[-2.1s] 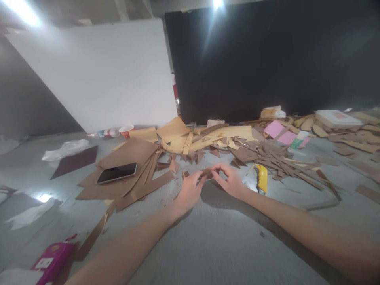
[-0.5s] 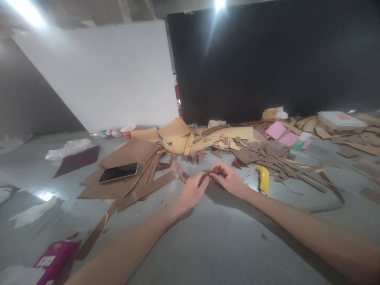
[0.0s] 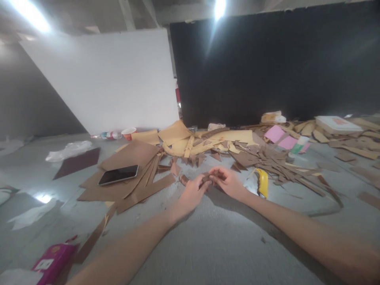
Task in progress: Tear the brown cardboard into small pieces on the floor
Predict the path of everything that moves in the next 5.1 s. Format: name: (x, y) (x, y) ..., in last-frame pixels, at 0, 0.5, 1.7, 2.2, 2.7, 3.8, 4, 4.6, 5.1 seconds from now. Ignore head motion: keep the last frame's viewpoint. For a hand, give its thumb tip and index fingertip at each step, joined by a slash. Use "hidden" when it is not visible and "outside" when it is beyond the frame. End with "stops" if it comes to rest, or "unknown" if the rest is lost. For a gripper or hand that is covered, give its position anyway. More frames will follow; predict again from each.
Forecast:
left hand: (209, 182)/(211, 183) (208, 180)/(209, 185) (206, 192)/(211, 185) (205, 194)/(208, 189) (207, 193)/(208, 191) (208, 193)/(209, 187) (208, 193)/(210, 187) (208, 193)/(210, 188) (208, 194)/(208, 191)
right hand: (211, 176)/(210, 175) (209, 177)/(209, 173) (209, 178)/(211, 176) (212, 178)/(211, 177) (213, 177)/(211, 177) (222, 180)/(211, 181) (221, 180)/(211, 182) (221, 182)/(212, 184) (217, 186)/(214, 187)

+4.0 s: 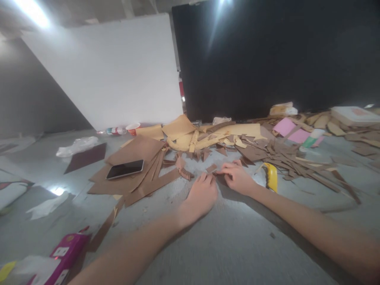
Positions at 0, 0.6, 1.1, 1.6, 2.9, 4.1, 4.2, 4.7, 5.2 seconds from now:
short brown cardboard strip: (211, 169) (211, 169) (211, 168) (212, 168) (210, 170) (199, 164) stops
left hand: (213, 187)/(215, 181) (213, 188)/(215, 183) (213, 188)/(214, 185) (214, 187)/(218, 181) (211, 184)/(215, 178) (208, 182)/(212, 176) (208, 183)/(213, 178) stops
right hand: (227, 175)/(217, 176) (227, 176)/(218, 179) (223, 180)/(220, 181) (220, 182)/(218, 180) (224, 176)/(219, 176) (216, 180)/(216, 176) stops

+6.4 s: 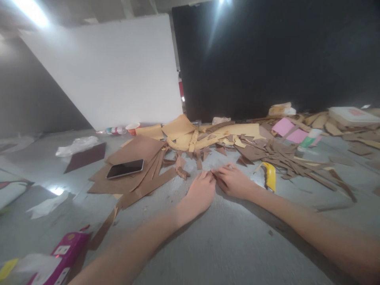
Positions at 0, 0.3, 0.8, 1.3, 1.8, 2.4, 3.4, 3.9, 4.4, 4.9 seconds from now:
left hand: (212, 187)/(214, 181) (211, 186)/(214, 178) (206, 182)/(213, 174) (204, 179)/(215, 175) (205, 179)/(215, 175) (207, 181)/(217, 177) (208, 185)/(217, 180) (209, 183)/(217, 178) stops
right hand: (217, 179)/(214, 177) (216, 179)/(213, 177) (216, 180)/(213, 175) (215, 179)/(215, 179) (216, 180)/(214, 180) (217, 177)/(218, 180) (219, 173)/(221, 179) (222, 175)/(229, 186) (220, 178)/(227, 187) (219, 180)/(223, 187)

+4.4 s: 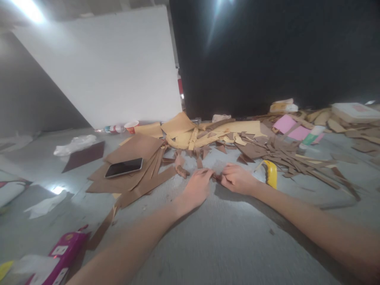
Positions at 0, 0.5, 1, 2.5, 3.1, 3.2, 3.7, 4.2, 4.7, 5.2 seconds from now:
right hand: (220, 176)/(227, 186) (219, 178)/(223, 185) (217, 176)/(215, 176) (218, 170)/(220, 173) (217, 170)/(218, 173) (217, 170)/(219, 173) (217, 168)/(219, 173) (217, 169)/(220, 172) (217, 170)/(219, 172) (221, 167)/(223, 178)

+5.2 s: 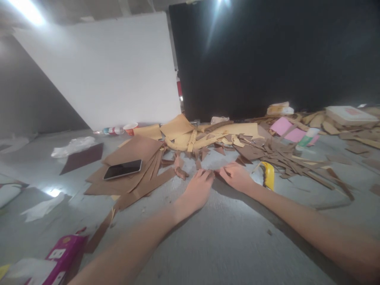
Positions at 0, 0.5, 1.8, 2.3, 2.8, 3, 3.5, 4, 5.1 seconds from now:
left hand: (204, 184)/(217, 176) (205, 184)/(217, 175) (205, 177)/(211, 173) (205, 181)/(211, 178) (206, 183)/(213, 183) stops
right hand: (220, 169)/(222, 180) (220, 171)/(227, 182) (216, 173)/(217, 177) (215, 175)/(215, 178) (215, 171)/(220, 175) (215, 171)/(220, 176) (214, 173)/(219, 177) (216, 173)/(216, 174) (215, 171)/(219, 175)

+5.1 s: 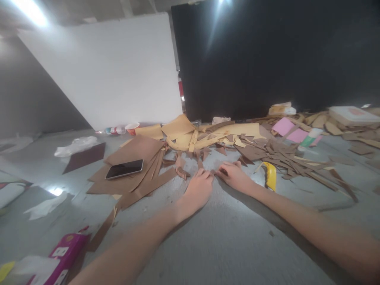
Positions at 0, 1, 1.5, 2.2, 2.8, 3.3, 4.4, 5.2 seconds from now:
right hand: (216, 171)/(221, 176) (222, 169)/(223, 181) (222, 172)/(228, 184) (222, 165)/(221, 174) (220, 167)/(223, 175) (221, 166)/(223, 173) (216, 173)/(221, 176) (221, 177)/(222, 180)

